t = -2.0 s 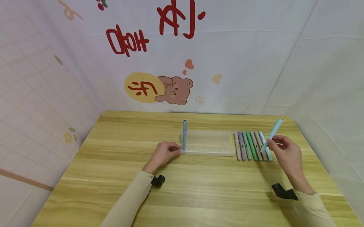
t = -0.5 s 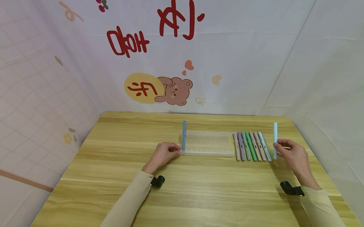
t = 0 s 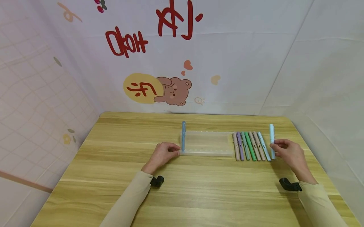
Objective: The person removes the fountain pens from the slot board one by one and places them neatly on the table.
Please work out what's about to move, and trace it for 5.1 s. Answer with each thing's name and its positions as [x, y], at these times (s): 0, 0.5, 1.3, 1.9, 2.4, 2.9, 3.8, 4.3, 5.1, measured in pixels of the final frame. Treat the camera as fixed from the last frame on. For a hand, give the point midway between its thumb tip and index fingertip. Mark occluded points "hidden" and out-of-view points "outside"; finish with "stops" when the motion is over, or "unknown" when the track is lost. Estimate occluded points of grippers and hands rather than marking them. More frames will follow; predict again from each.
right hand: [274, 144] [272, 148] [271, 149] [271, 149] [274, 148] [266, 139] [214, 143] [194, 144] [183, 142]

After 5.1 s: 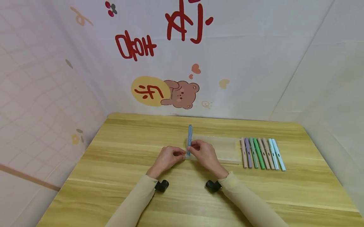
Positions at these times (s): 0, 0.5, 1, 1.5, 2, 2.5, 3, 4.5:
darker blue fountain pen: [189, 141] [191, 139] [200, 134] [215, 134] [230, 138] [241, 140] [261, 141] [289, 152]
right hand: [188, 147] [190, 144] [198, 139] [213, 140] [230, 143] [243, 144] [263, 147] [293, 156]

